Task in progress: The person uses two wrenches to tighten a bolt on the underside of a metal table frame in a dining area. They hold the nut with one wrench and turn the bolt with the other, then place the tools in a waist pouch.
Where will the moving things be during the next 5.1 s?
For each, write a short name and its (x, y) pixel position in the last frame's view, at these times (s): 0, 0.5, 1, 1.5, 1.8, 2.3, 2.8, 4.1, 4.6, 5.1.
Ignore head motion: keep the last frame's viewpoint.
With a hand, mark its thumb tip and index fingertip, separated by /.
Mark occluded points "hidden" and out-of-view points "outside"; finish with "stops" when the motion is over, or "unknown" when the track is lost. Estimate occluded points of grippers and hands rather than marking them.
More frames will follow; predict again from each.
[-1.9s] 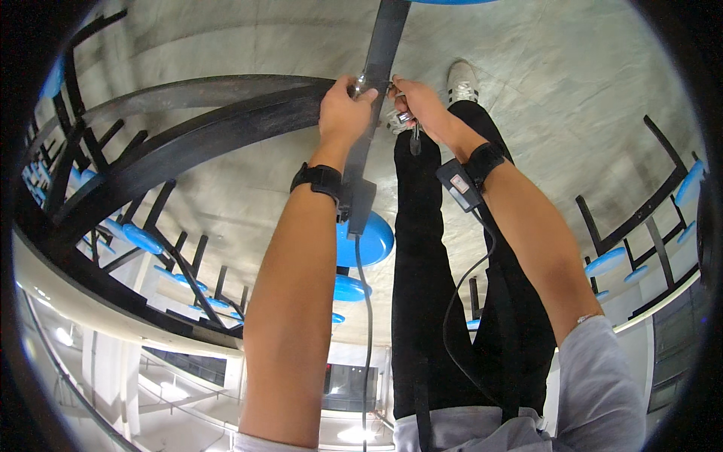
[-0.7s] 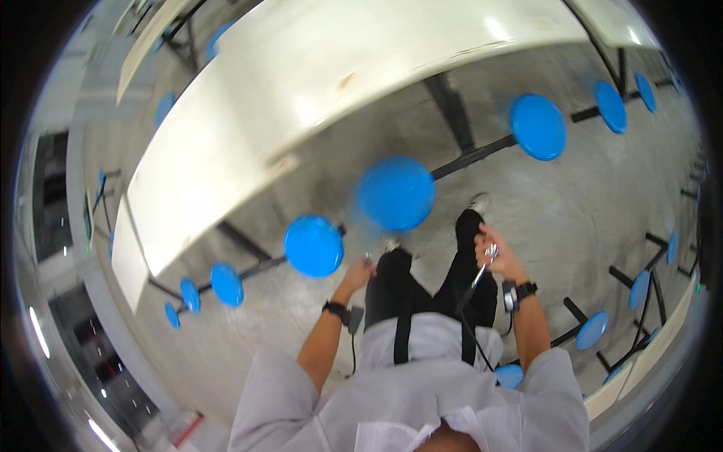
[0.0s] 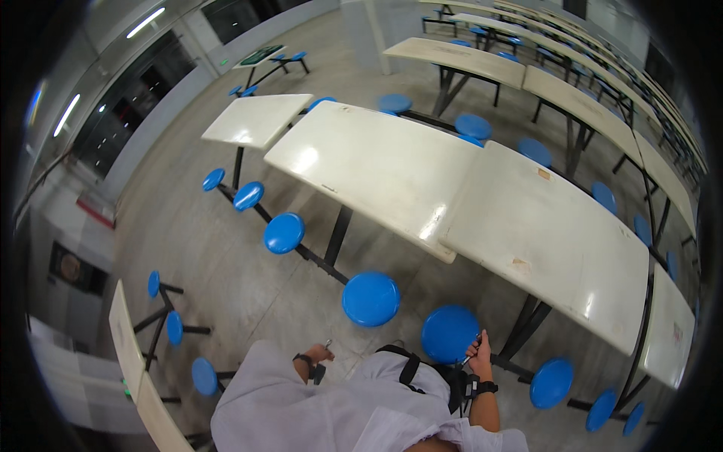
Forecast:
silver combination wrench: (327, 346) (437, 287) (553, 215) (579, 275) (569, 345) (551, 340) (553, 336) (552, 329) (530, 319) (483, 319)
black-handled ratchet wrench: (467, 360) (502, 406) (454, 418) (432, 405) (503, 412) (570, 376) (569, 378) (567, 359) (522, 404) (467, 409)
left hand: (334, 358)/(332, 357) (446, 275)/(441, 288) (531, 182)/(540, 207) (587, 247)/(576, 265) (592, 319)/(564, 337) (571, 331)/(545, 354) (571, 334)/(547, 347) (571, 302)/(543, 330) (532, 327)/(524, 330) (483, 326)/(477, 316)
right hand: (484, 332)/(480, 341) (524, 388)/(518, 392) (486, 419)/(477, 420) (451, 407)/(443, 406) (527, 391)/(529, 392) (564, 353)/(574, 351) (563, 352)/(570, 351) (568, 343)/(575, 342) (540, 416)/(535, 412) (484, 418)/(480, 415)

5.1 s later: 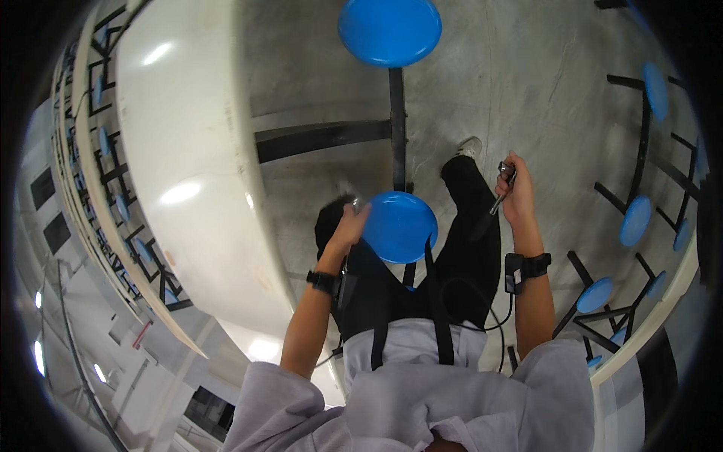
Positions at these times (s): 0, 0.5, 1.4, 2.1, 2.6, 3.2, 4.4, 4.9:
silver combination wrench: (357, 206) (386, 159) (396, 153) (390, 159) (391, 166) (388, 168) (391, 169) (394, 167)
black-handled ratchet wrench: (497, 201) (442, 164) (454, 149) (435, 152) (431, 154) stops
left hand: (366, 205)/(357, 212) (394, 163)/(390, 152) (405, 140)/(405, 129) (399, 146)/(398, 135) stops
right hand: (505, 152)/(501, 161) (448, 122)/(448, 130) (443, 114)/(445, 122) (424, 122)/(422, 126) (423, 131)/(421, 134) (419, 132)/(420, 138) (421, 131)/(418, 139) (423, 126)/(422, 134)

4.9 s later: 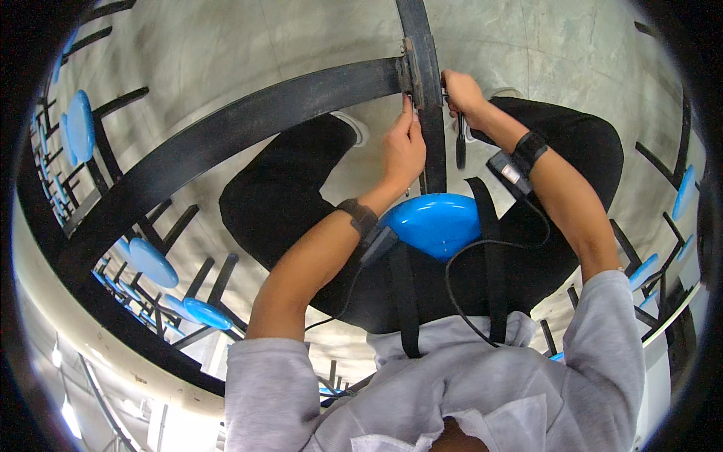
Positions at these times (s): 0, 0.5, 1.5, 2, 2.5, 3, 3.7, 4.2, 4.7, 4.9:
silver combination wrench: (409, 145) (409, 143) (414, 141) (416, 142) (414, 143) (414, 142) (413, 141) (412, 144) (406, 122) (409, 120)
black-handled ratchet wrench: (460, 127) (459, 133) (462, 105) (463, 108) (463, 110) (461, 111) (461, 110) (457, 106) (446, 81) (451, 89)
left hand: (417, 118)/(406, 98) (416, 116)/(406, 96) (432, 113)/(413, 94) (433, 114)/(415, 94) (433, 114)/(413, 94) (432, 115)/(414, 95) (432, 115)/(413, 95) (431, 114)/(411, 94) (423, 99)/(407, 83) (428, 97)/(413, 83)
right hand: (445, 77)/(443, 89) (445, 79)/(444, 88) (454, 70)/(452, 74) (454, 71)/(451, 77) (454, 74)/(451, 82) (451, 74)/(450, 83) (452, 74)/(450, 80) (449, 71)/(445, 86) (448, 57)/(443, 72) (458, 70)/(447, 73)

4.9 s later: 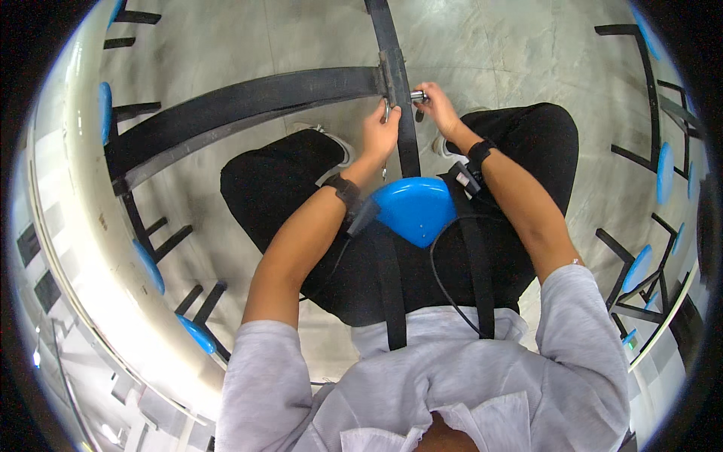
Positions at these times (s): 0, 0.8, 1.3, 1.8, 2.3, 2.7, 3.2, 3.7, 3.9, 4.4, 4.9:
silver combination wrench: (385, 133) (387, 136) (388, 137) (386, 137) (386, 142) (388, 136) (391, 139) (374, 144) (355, 123) (355, 120) (382, 130)
black-handled ratchet wrench: (420, 106) (439, 139) (431, 111) (433, 133) (426, 113) stops
left hand: (399, 111)/(388, 103) (401, 114)/(387, 107) (399, 112)/(389, 104) (401, 114)/(390, 105) (396, 112)/(391, 102) (398, 109)/(396, 109) (403, 125)/(395, 105) (380, 114)/(378, 120) (366, 115)/(367, 128) (352, 124)/(361, 126) (386, 138)/(394, 141)
right hand: (424, 89)/(416, 94) (418, 92)/(421, 114) (420, 96)/(422, 97) (419, 90)/(426, 110) (430, 82)/(421, 103) (429, 84)/(418, 101) (426, 86)/(417, 101) (427, 85)/(419, 99) stops

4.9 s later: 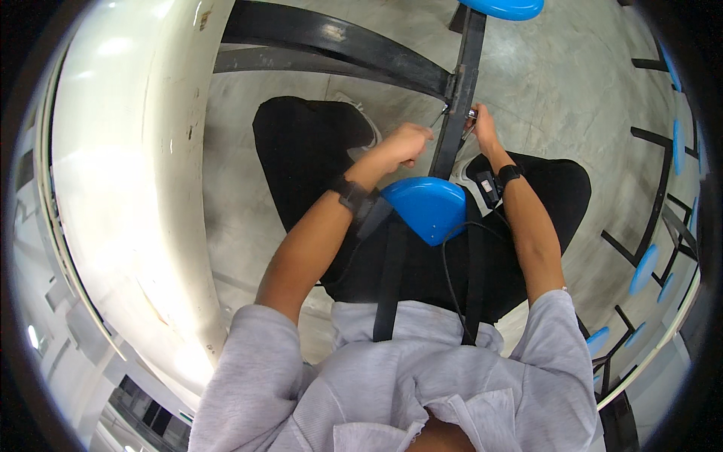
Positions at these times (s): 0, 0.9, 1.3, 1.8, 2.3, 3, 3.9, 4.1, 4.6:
silver combination wrench: (429, 127) (439, 130) (438, 132) (442, 128) (443, 127) (440, 127) (437, 134) stops
black-handled ratchet wrench: (465, 133) (467, 134) (469, 149) (473, 125) (468, 149) (466, 127) (467, 144) (467, 126) (467, 127)
left hand: (430, 135)/(433, 141) (445, 138)/(434, 146) (446, 138)/(433, 146) (438, 150)/(432, 145) (442, 153)/(434, 162) (431, 163)/(427, 160) (432, 151)/(423, 147) (449, 147)/(434, 149) (449, 161)/(437, 165)

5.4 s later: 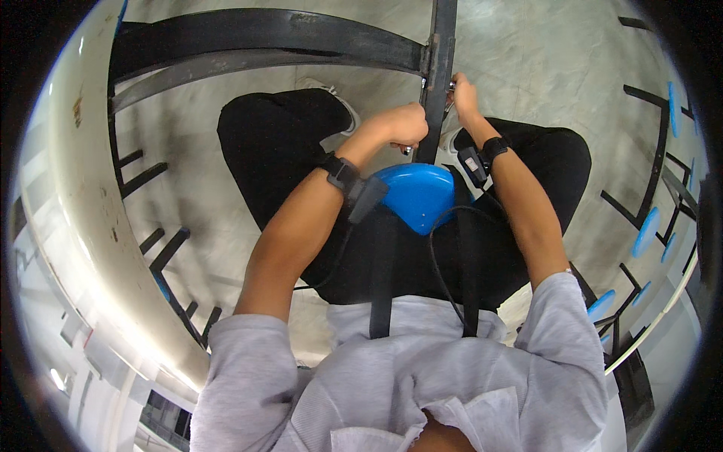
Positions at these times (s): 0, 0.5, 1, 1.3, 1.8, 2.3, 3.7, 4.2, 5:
silver combination wrench: (417, 113) (418, 113) (427, 101) (425, 100) (427, 104) (426, 99) (408, 63) (408, 28) (406, 47)
black-handled ratchet wrench: (448, 99) (449, 98) (462, 94) (460, 91) (461, 91) (462, 91) (469, 113) (486, 92) (464, 89)
left hand: (422, 132)/(412, 143) (419, 147)/(412, 149) (425, 134)/(417, 115) (426, 133)/(419, 116) (430, 133)/(424, 118) (433, 132)/(425, 116) (415, 60)/(410, 62) (410, 37)/(407, 30) (397, 54)/(391, 57)
right hand: (456, 75)/(445, 88) (458, 76)/(447, 85) (458, 72)/(452, 82) (464, 72)/(457, 81) (468, 70)/(460, 79) (460, 72)/(455, 82) (463, 72)/(460, 88) (469, 44)/(467, 59) (449, 56)/(446, 66)

